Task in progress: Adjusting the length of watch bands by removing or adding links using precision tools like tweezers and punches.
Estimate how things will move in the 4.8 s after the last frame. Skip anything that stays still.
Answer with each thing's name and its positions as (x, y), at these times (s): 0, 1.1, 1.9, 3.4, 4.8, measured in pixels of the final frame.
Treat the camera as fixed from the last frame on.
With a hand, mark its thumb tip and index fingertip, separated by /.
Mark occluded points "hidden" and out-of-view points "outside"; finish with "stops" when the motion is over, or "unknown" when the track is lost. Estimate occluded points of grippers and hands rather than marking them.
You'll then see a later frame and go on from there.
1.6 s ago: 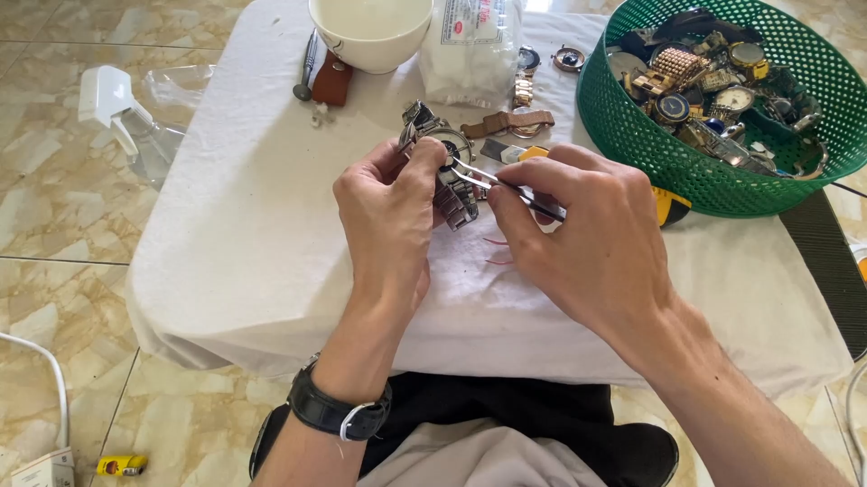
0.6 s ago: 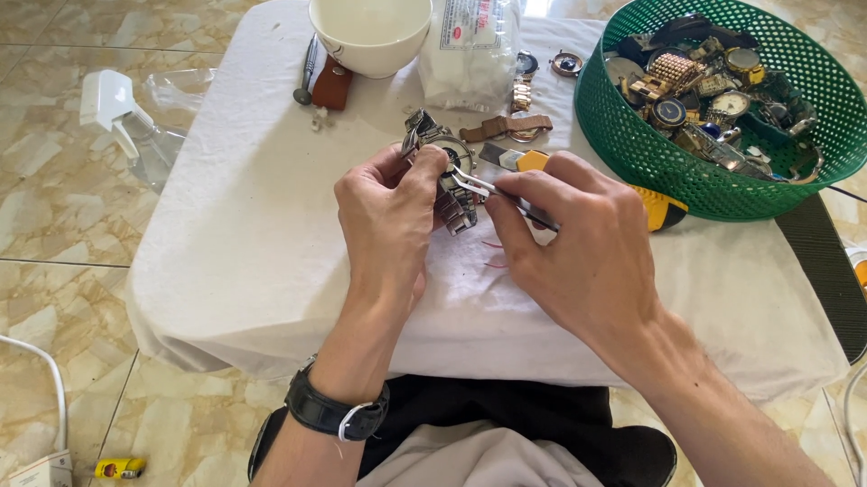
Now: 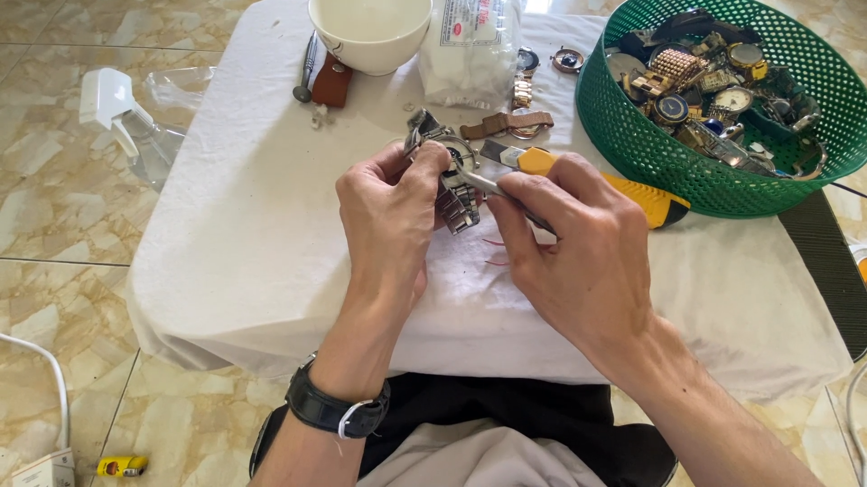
left hand: (441, 146)/(451, 161) (439, 149)/(452, 162) (438, 150)/(451, 153) (412, 142)/(431, 144) (418, 153)/(436, 155)
right hand: (498, 202)/(496, 182) (502, 204)/(498, 190) (491, 208)/(492, 191) (491, 199)/(492, 195) (481, 198)/(490, 204)

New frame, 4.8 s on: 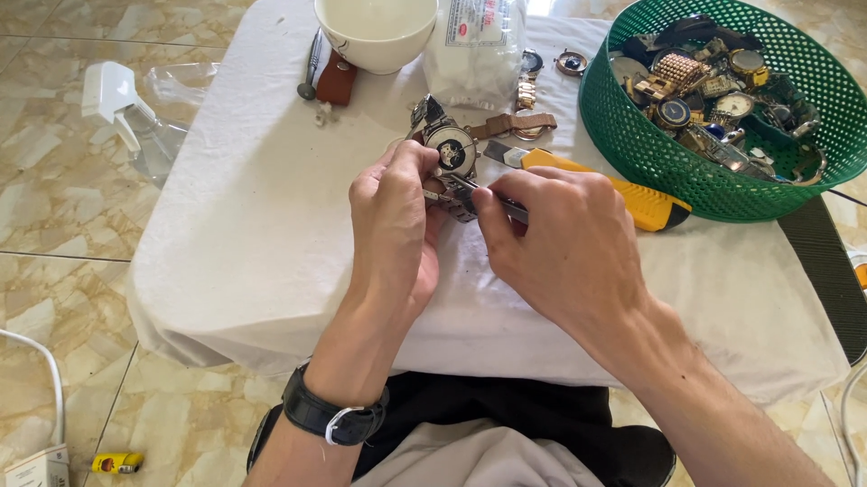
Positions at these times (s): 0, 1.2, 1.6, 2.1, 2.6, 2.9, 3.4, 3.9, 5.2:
large silver metal-band watch: (447, 154) (443, 157) (444, 159) (397, 146) (314, 159) (319, 160) (325, 158) (340, 154) (480, 178)
curved metal tweezers: (496, 200) (491, 204) (488, 202) (472, 135) (382, 137) (400, 131) (425, 158) (453, 142) (549, 136)
white plastic movement ring: hidden hidden hidden hidden hidden (399, 152) (399, 152) (420, 126) (483, 177)
tiny button battery: hidden hidden hidden (429, 112) (358, 136) (369, 139) stops
left hand: (421, 153)/(440, 156) (407, 142)/(438, 149) (410, 146)/(435, 152) (362, 138)/(392, 132) (283, 160)/(308, 149) (284, 163)/(310, 145) (289, 156)/(316, 144) (311, 152)/(327, 149) (485, 154)/(496, 145)
right hand: (484, 199)/(493, 206) (475, 201)/(481, 205) (478, 202)/(480, 202) (476, 145)/(476, 135) (397, 136)/(414, 145) (417, 130)/(438, 147) (429, 161)/(453, 170) (456, 148)/(459, 140) (554, 147)/(569, 146)

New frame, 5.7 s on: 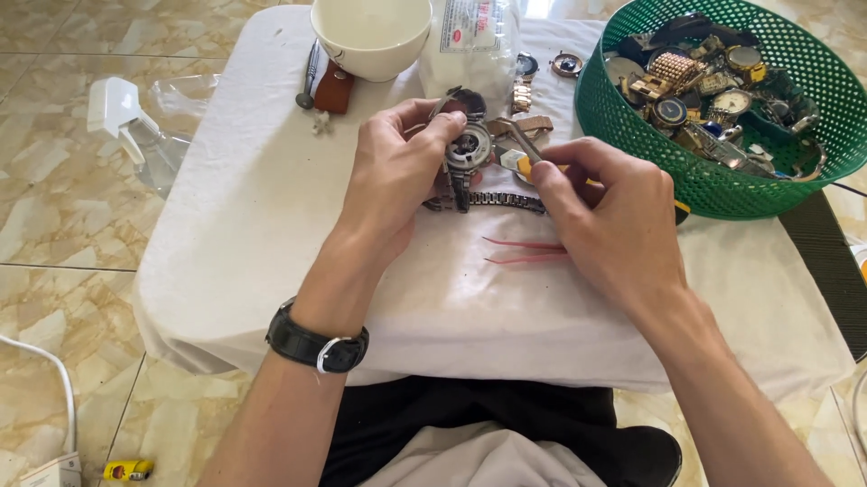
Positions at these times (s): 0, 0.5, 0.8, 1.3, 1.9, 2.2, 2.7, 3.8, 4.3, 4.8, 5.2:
large silver metal-band watch: (466, 146) (467, 145) (470, 148) (470, 150) (472, 149) (473, 149) (472, 148) (497, 152) (491, 149) (443, 148) (435, 136)
curved metal tweezers: (528, 149) (523, 167) (517, 171) (532, 159) (533, 154) (533, 154) (535, 154) (536, 109) (531, 111) (583, 93) (576, 112)
yellow utility knife: (526, 166) (526, 166) (526, 166) (526, 166) (526, 166) (526, 166) (526, 166) (526, 166) (526, 166) (567, 173) (546, 166)
white plastic movement ring: (467, 146) (468, 144) (471, 147) (473, 150) (474, 147) (476, 148) (473, 146) (500, 156) (492, 149) (443, 143) (436, 130)
left hand: (458, 117)/(463, 111) (453, 127)/(460, 107) (464, 125)/(459, 104) (460, 129)/(468, 116) (469, 145)/(465, 108) (468, 147)/(470, 109) (464, 154)/(465, 112) (477, 142)/(488, 111) (476, 148)/(477, 132) (428, 148)/(453, 143) (412, 128)/(417, 144)
right hand: (545, 174)/(537, 165) (532, 185)/(530, 166) (527, 195)/(528, 174) (540, 171)/(533, 148) (539, 167)/(529, 146) (542, 169)/(533, 144) (541, 170)/(536, 142) (502, 124)/(509, 144) (515, 130)/(520, 151) (571, 110)/(561, 119) (543, 138)/(549, 137)

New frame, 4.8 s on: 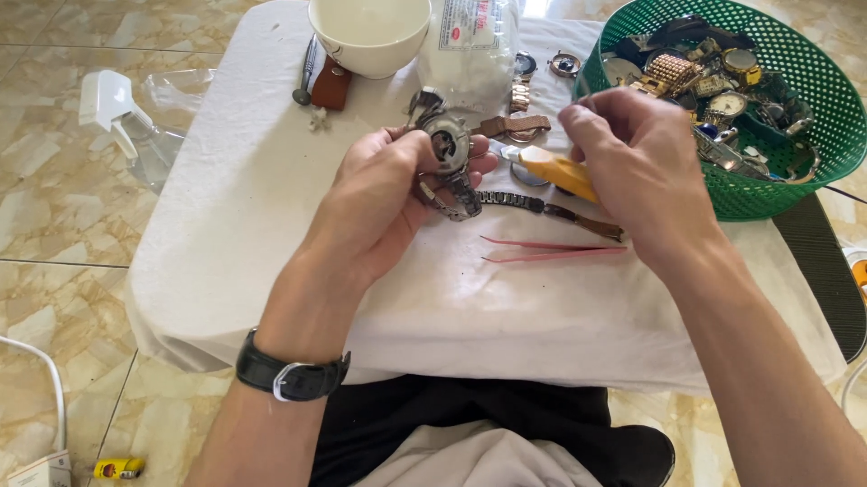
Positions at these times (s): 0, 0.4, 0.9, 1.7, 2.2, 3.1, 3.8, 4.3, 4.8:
large silver metal-band watch: (444, 149) (437, 136) (435, 140) (464, 146) (458, 145) (483, 156) (489, 155) (489, 138) (493, 120)
curved metal tweezers: (584, 95) (577, 113) (570, 133) (532, 171) (532, 163) (532, 112) (542, 116) (559, 111) (544, 106)
yellow utility knife: (569, 174) (547, 167) (578, 147) (611, 256) stops
white plastic movement ring: (444, 143) (437, 131) (435, 136) (464, 143) (458, 142) hidden hidden hidden hidden
large round steel case back: (528, 174) (528, 174) (528, 174) (528, 174) (533, 170) (495, 147) (492, 151) (496, 146) (496, 140)
left hand: (429, 148)/(454, 144) (413, 128)/(418, 144) (416, 149)/(420, 149) (444, 138)/(454, 149) (439, 138)/(449, 145) (475, 156)/(488, 145) (489, 159)/(507, 142) (487, 141)/(489, 132) (481, 132)/(480, 129)
right hand: (573, 112)/(562, 120) (544, 139)/(551, 138) (572, 154)/(573, 109) (534, 187)/(542, 170) (533, 188)/(553, 152) (500, 144)/(488, 136) (499, 139)/(506, 129) (510, 139)/(511, 132) (503, 132)/(504, 134)

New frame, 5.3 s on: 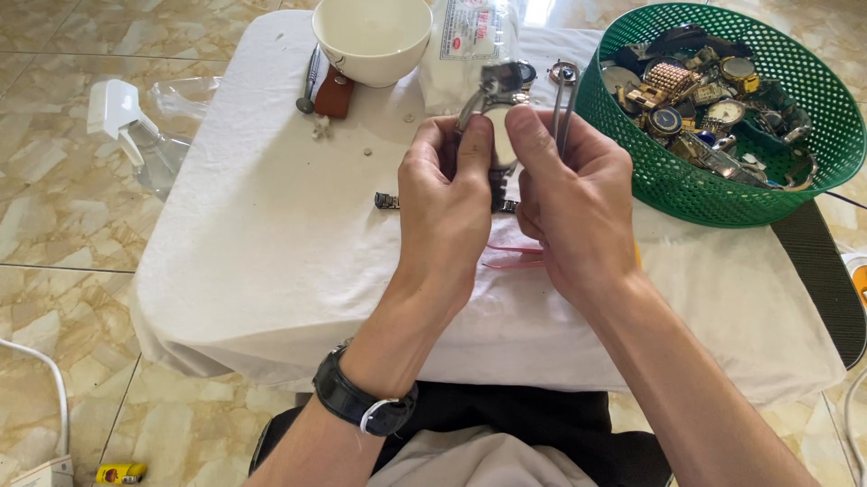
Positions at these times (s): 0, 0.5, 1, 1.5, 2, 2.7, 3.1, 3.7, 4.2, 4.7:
large silver metal-band watch: (499, 127) (490, 116) (476, 139) (481, 132) (489, 134) (479, 131) (491, 126) (501, 139) (557, 113) (557, 116)
curved metal tweezers: (564, 114) (546, 120) (533, 125) (550, 119) (557, 109) (551, 118) (600, 113) (601, 121) (612, 169) (647, 113)
large round steel case back: (500, 135) (496, 116) (485, 141) (487, 132) (491, 133) (483, 131) (478, 118) (487, 120) hidden hidden
left hand: (484, 124)/(494, 130) (486, 124)/(478, 89) (473, 142)/(473, 131) (466, 151)/(438, 106) (505, 148)/(493, 129) (495, 139)/(481, 122) (482, 130)/(472, 113) (501, 134)/(506, 106) (557, 132)/(587, 103) (555, 99)/(560, 106)
right hand: (522, 120)/(512, 132) (503, 132)/(496, 116) (498, 141)/(487, 140) (505, 147)/(505, 116) (520, 136)/(502, 114) (512, 122)/(501, 113) (532, 135)/(525, 117) (524, 125)/(520, 129) (650, 46)/(572, 111) (585, 102)/(575, 109)

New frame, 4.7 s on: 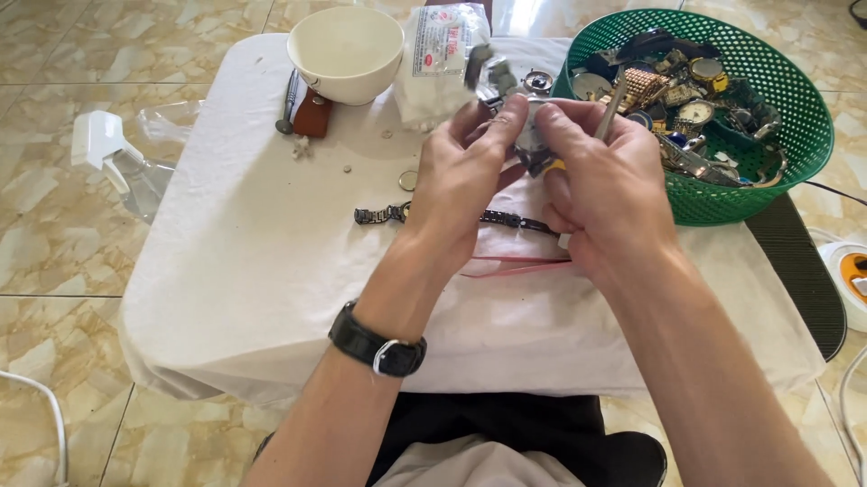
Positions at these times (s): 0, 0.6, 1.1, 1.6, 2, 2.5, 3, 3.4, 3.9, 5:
large silver metal-band watch: (526, 122) (528, 93) (531, 71) (523, 75) (516, 79) stops
curved metal tweezers: (610, 116) (635, 147) (635, 144) (646, 140) (578, 150) (451, 138) (368, 188) (385, 195) (362, 170) (480, 147)
slim dark metal-band watch: (409, 212) (409, 212) (409, 212) (409, 212) (409, 212) (409, 212) (409, 213) (427, 215) (444, 208) (444, 208)
left hand: (520, 106)/(529, 113) (524, 67)/(510, 79) (516, 88)/(528, 85) (530, 70)/(537, 86) (493, 120)/(497, 123) (414, 103)/(412, 84) (378, 226)/(385, 206) (399, 220)/(408, 203) (390, 170)/(393, 177) (356, 176)/(352, 165)
right hand: (550, 108)/(543, 115) (596, 146)/(565, 139) (600, 132)/(563, 139) (602, 128)/(573, 134) (576, 187)/(539, 152) (499, 164)/(492, 133) (446, 224)/(449, 210) (481, 222)/(476, 199) (493, 189)/(483, 164) (492, 142)/(475, 156)

